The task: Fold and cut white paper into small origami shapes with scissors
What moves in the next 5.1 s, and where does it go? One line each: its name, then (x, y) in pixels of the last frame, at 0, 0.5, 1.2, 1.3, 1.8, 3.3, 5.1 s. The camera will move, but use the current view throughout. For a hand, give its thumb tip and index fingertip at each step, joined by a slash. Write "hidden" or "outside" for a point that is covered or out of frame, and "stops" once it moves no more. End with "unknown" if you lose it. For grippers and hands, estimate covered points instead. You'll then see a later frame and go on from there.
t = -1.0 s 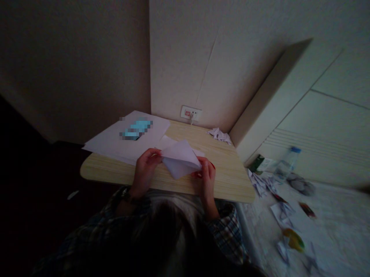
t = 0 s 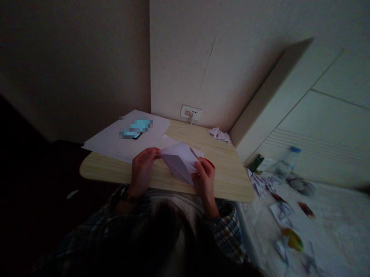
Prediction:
creased white origami paper: (181, 160) (181, 160) (177, 160) (176, 160) (177, 161) (179, 168) (175, 158)
left hand: (156, 150)/(158, 152) (159, 153)/(158, 152) (163, 155)/(164, 153) (162, 154)/(164, 151) (168, 157)/(167, 151) (174, 161)/(173, 152) unknown
right hand: (196, 162)/(192, 163) (198, 161)/(195, 162) (192, 161)/(191, 162) (190, 162)/(187, 164) (191, 162)/(190, 168) (188, 166)/(191, 173) (208, 160)/(201, 165)

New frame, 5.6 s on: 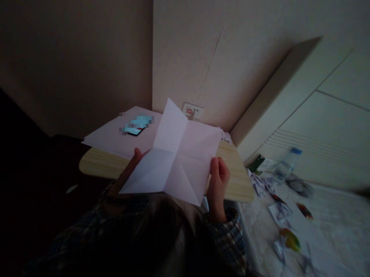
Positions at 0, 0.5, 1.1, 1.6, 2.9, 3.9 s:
creased white origami paper: (177, 155) (181, 163) (186, 186) (178, 169) (180, 173) (181, 169)
left hand: (144, 152)/(172, 152) (170, 158)/(165, 153) (171, 156)/(173, 158) (169, 156)/(168, 158) (175, 161)/(176, 163) (173, 161)/(170, 158)
right hand: (214, 159)/(211, 171) (197, 163)/(194, 162) (197, 169)/(191, 167) (200, 163)/(194, 160) (194, 166)/(191, 166) (207, 161)/(206, 163)

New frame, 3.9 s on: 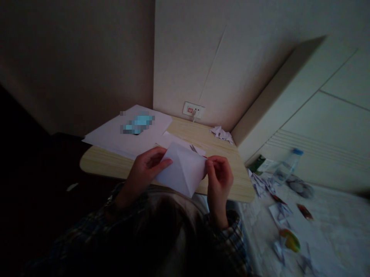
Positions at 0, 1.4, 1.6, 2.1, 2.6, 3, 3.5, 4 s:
creased white origami paper: (182, 168) (178, 173) (179, 164) (183, 165) (183, 160) (182, 160) (180, 154) (177, 157)
left hand: (174, 160)/(171, 158) (166, 156)/(161, 158) (163, 153)/(158, 158) (168, 157)/(164, 154) (169, 160)/(170, 151) (172, 152)/(179, 151) (162, 146)/(155, 129) (166, 150)/(169, 144)
right hand: (208, 161)/(207, 163) (207, 161)/(196, 162) (209, 163)/(196, 164) (200, 162)/(209, 157) (203, 162)/(213, 154) (206, 158)/(208, 155) (204, 159)/(205, 160) (192, 165)/(193, 160)

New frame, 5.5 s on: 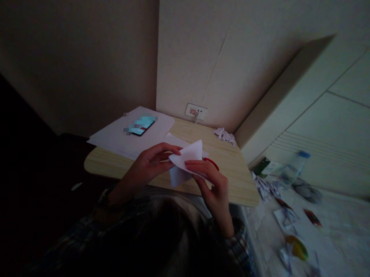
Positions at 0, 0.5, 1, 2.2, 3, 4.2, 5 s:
creased white origami paper: (187, 159) (188, 164) (190, 166) (189, 165) (190, 166) (188, 173) (189, 174)
left hand: (178, 163)/(178, 155) (180, 165)/(177, 160) (182, 162)/(177, 161) (178, 158)/(170, 155) (176, 158)/(174, 157) (183, 162)/(189, 163) (183, 164)/(190, 165)
right hand: (193, 174)/(185, 169) (198, 173)/(188, 169) (200, 170)/(193, 168) (199, 167)/(194, 168) (203, 165)/(200, 164) (200, 167)/(200, 169) (206, 164)/(205, 173)

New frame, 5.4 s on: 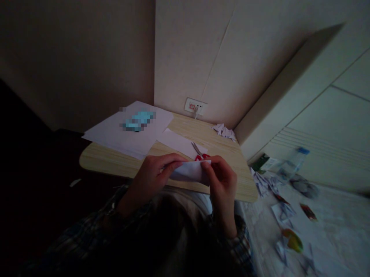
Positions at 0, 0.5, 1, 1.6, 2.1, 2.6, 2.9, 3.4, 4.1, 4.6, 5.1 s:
creased white origami paper: (189, 171) (187, 173) (184, 172) (183, 175) (181, 182) (181, 185) (189, 181) (181, 155) (178, 170) (176, 169) (174, 171)
left hand: (183, 161)/(189, 166) (184, 160)/(183, 167) (171, 152)/(170, 158) (173, 155)/(171, 160) (177, 158)/(178, 155) (174, 154)/(179, 159) (171, 156)/(181, 163) (166, 146)/(168, 148) (171, 147)/(168, 160) (171, 141)/(177, 148) (169, 142)/(173, 148)
right hand: (203, 162)/(202, 163) (196, 163)/(192, 168) (199, 161)/(200, 170) (194, 168)/(197, 172) (189, 173)/(194, 162) (202, 173)/(198, 162) (211, 170)/(206, 169) (189, 169)/(187, 175) (196, 178)/(184, 154) (191, 179)/(174, 153) (185, 185)/(167, 159)

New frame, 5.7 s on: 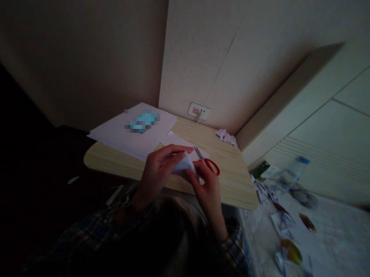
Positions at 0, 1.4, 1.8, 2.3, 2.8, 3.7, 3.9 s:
creased white origami paper: (185, 165) (200, 171) (200, 176) (197, 179) (198, 176) (194, 161) (192, 159)
left hand: (186, 154)/(189, 150) (186, 165)/(187, 174) (186, 167)/(187, 176) (185, 168)/(186, 176) (185, 165)/(186, 175) (179, 157)/(180, 163) (177, 155)/(178, 161)
right hand: (186, 170)/(185, 168) (205, 165)/(206, 166) (212, 164)/(211, 169) (219, 163)/(217, 174) (204, 164)/(206, 181) (198, 166)/(200, 183) (193, 168)/(191, 184)

